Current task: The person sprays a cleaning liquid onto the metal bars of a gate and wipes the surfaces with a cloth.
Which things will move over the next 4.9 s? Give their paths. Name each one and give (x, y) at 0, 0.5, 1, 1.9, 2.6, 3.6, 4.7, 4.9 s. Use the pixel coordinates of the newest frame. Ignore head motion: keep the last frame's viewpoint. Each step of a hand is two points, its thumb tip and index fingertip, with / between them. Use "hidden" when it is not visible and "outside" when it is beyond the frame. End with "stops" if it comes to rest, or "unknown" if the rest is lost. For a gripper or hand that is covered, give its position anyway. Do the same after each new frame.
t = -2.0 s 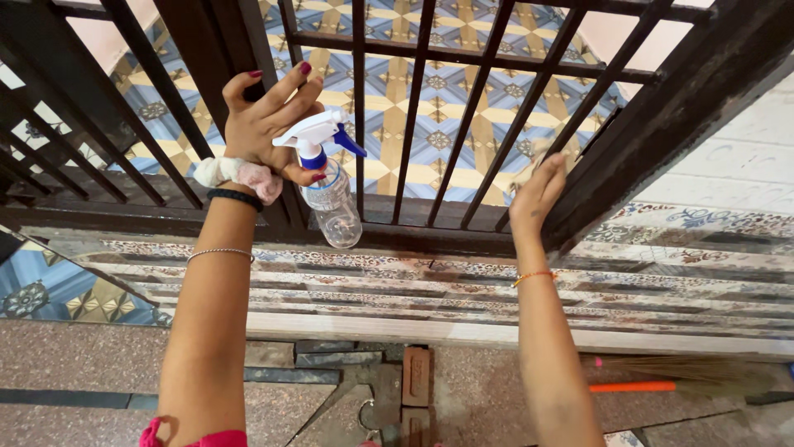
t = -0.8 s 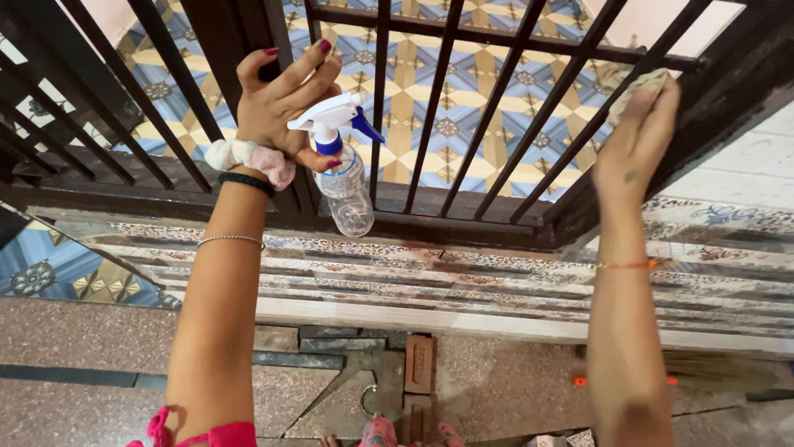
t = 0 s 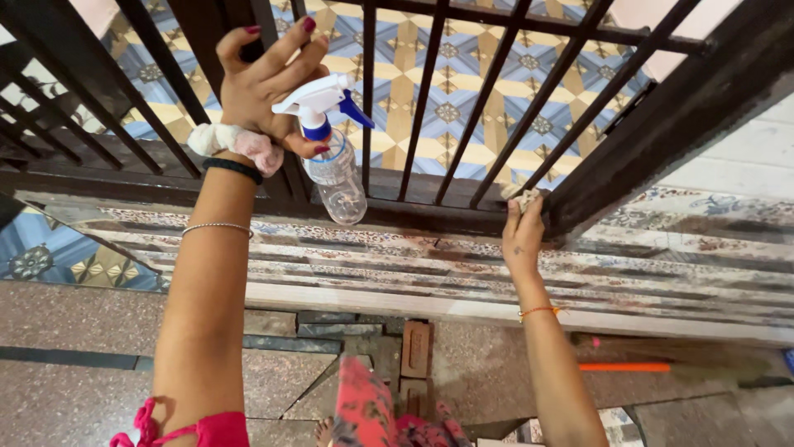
small beige cloth: (524, 196) (652, 179) (660, 91) (545, 202) (608, 151) (573, 230) (531, 211) (519, 111)
left hand: (329, 126)/(316, 70) (328, 118)/(318, 71) (323, 109)/(319, 67) (338, 142)/(318, 69) (330, 126)/(316, 78) (338, 137)/(314, 66) (330, 132)/(321, 60) (331, 138)/(318, 55)
right hand: (513, 202)/(526, 193) (640, 185)/(677, 160) (657, 89)/(685, 70) (543, 205)/(553, 199) (602, 144)/(600, 141) (569, 229)/(584, 227) (537, 225)/(539, 206) (525, 128)/(533, 98)

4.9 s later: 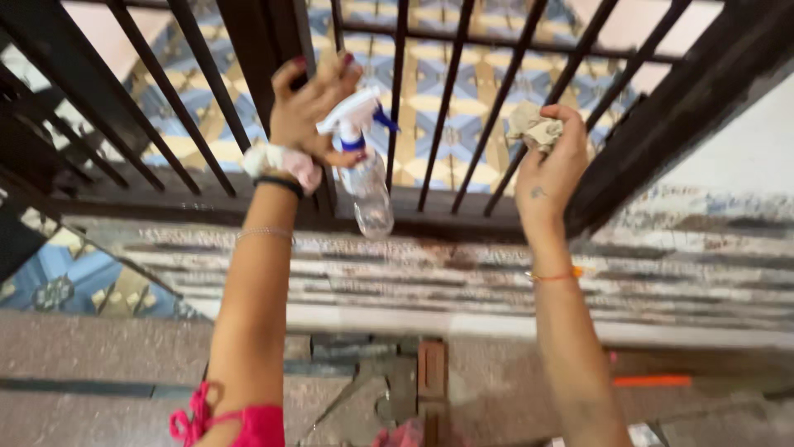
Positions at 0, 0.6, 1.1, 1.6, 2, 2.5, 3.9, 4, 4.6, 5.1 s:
small beige cloth: (536, 127) (490, 101) (510, 105) (497, 143) (467, 205) (455, 207) (452, 206) (451, 204) (521, 149) (459, 94)
right hand: (542, 141)/(549, 115) (503, 84)/(505, 83) (483, 88)/(499, 95) (479, 131)/(481, 132) (454, 195)/(470, 184) (451, 208)/(470, 186) (458, 204)/(463, 193) (459, 215)/(466, 193) (525, 152)/(541, 136) (449, 88)/(457, 74)

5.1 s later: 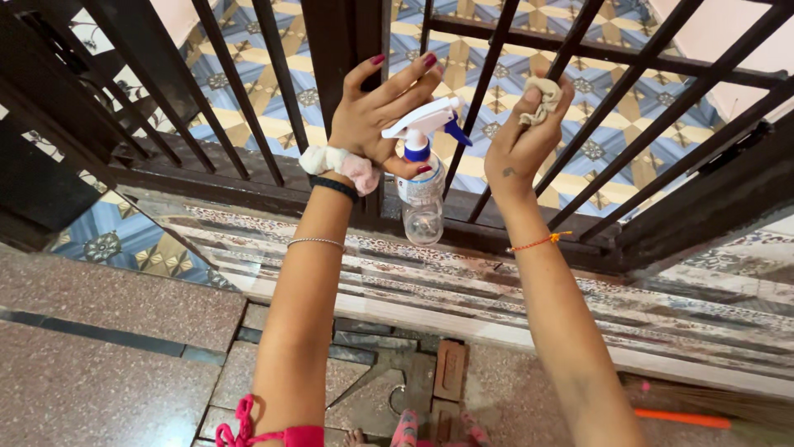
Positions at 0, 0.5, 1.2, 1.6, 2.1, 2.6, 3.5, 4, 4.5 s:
small beige cloth: (542, 99) (526, 140) (497, 193) (482, 208) (483, 236) (567, 255) (466, 212) hidden hidden
left hand: (439, 164)/(440, 91) (441, 168)/(441, 93) (445, 166)/(446, 88) (442, 167)/(442, 87) (435, 165)/(433, 85) (430, 163)/(425, 94) (426, 170)/(429, 89) (426, 173)/(435, 92) (420, 162)/(411, 99)
right hand: (533, 92)/(541, 77) (516, 124)/(508, 123) (488, 182)/(487, 174) (477, 212)/(487, 187) (483, 244)/(492, 222) (566, 256)/(566, 244) (458, 222)/(462, 207) (387, 233)/(400, 221) (431, 241)/(423, 227)

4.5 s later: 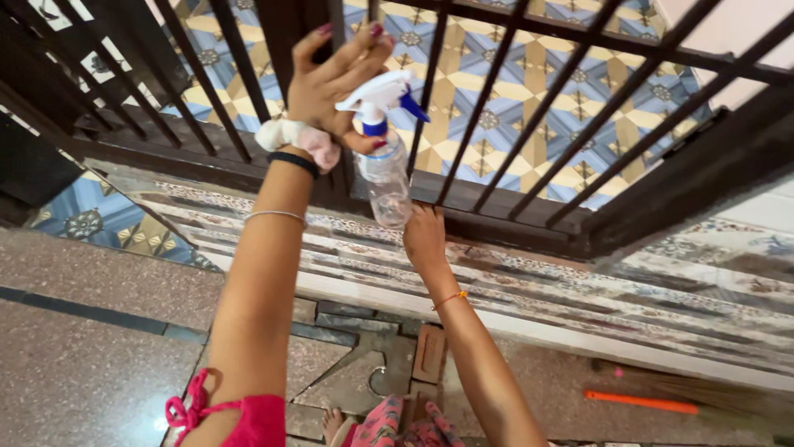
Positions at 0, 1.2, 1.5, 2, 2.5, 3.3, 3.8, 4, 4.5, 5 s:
clear spray bottle with white and blue trigger: (382, 155) (395, 152) (396, 158) (395, 156) (390, 154) (369, 165) (371, 164) (373, 164) (377, 166) (366, 171)
small beige cloth: hidden (566, 238) (557, 236) (552, 227) (509, 223) (485, 220) (471, 217) (531, 230) hidden hidden
left hand: (388, 134)/(382, 69) (403, 140)/(387, 68) (404, 140)/(389, 74) (401, 135)/(391, 67) (404, 138)/(405, 76) (395, 152)/(402, 83) (392, 146)/(406, 86) (393, 149)/(408, 86) (398, 153)/(409, 86) (395, 160)/(418, 94)
right hand: (410, 220)/(403, 206) (563, 239)/(575, 227) (558, 240)/(564, 227) (549, 227)/(553, 223) (513, 224)/(516, 214) (390, 211)/(389, 200) (479, 225)/(473, 217) (534, 234)/(533, 226) (545, 230)/(546, 229) (447, 209)/(455, 210)

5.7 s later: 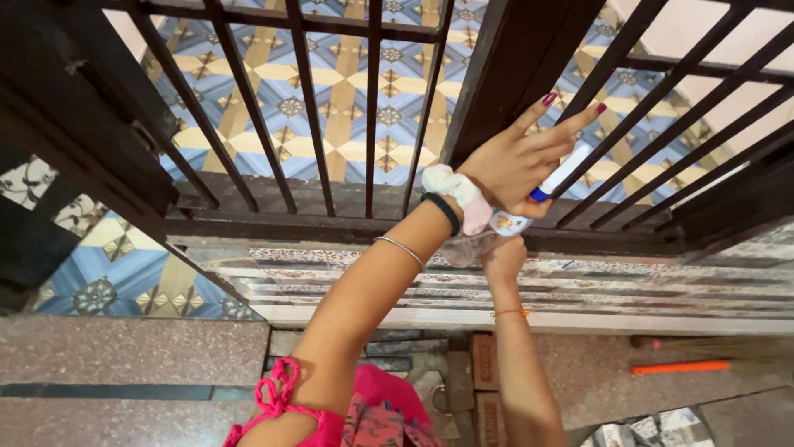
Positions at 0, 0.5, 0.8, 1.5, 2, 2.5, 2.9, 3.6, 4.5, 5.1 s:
clear spray bottle with white and blue trigger: (515, 214) (522, 197) (504, 210) (484, 200) (438, 188) (437, 194) (431, 198) (412, 232) (417, 186) (409, 185)
small beige cloth: hidden hidden hidden (565, 104) (505, 182) (496, 228) (535, 183) (471, 189) (508, 179) (490, 189)
left hand: (547, 204)/(537, 145) (529, 211)/(533, 161) (507, 219)/(519, 183) (502, 192)/(510, 145) (469, 179)/(517, 128) (463, 192)/(502, 125) (458, 195)/(492, 144) (409, 245)/(406, 232) (440, 168)/(457, 117) (433, 164)/(444, 118)
right hand: (492, 236)/(496, 236) (493, 227)/(493, 223) (503, 242)/(500, 235) (567, 90)/(573, 86) (503, 181)/(509, 177) (494, 223)/(510, 208) (536, 189)/(543, 174) (475, 200)/(462, 181) (519, 182)/(507, 166) (491, 191)/(485, 183)

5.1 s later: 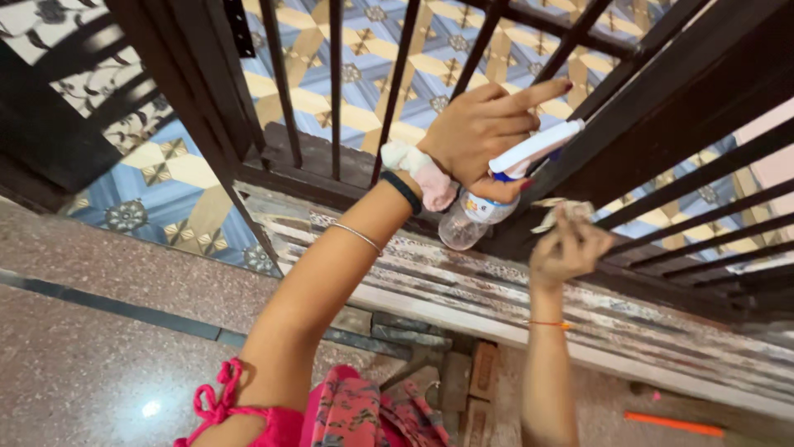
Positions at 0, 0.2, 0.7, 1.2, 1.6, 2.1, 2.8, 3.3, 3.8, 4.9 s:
clear spray bottle with white and blue trigger: (491, 196) (496, 195) (512, 234) (521, 264) (514, 240) (428, 223) (436, 218) (434, 223) (441, 223) (447, 228)
small beige cloth: (564, 214) (535, 232) (510, 291) (527, 302) (570, 254) (614, 168) (615, 197) (525, 238) (605, 141) (501, 199)
left hand: (525, 179)/(549, 132) (525, 177)/(554, 130) (531, 238)/(522, 209) (540, 266)/(528, 250) (539, 246)/(519, 223) (471, 180)/(488, 159) (478, 184)/(494, 172) (476, 188)/(491, 178) (484, 191)/(495, 183) (488, 187)/(494, 178)
right hand: (564, 216)/(561, 207) (539, 236)/(535, 226) (518, 300)/(526, 288) (536, 309)/(543, 299) (586, 265)/(599, 258) (578, 179)/(604, 168) (626, 192)/(623, 194) (527, 242)/(525, 241) (610, 144)/(636, 135) (499, 200)/(513, 187)

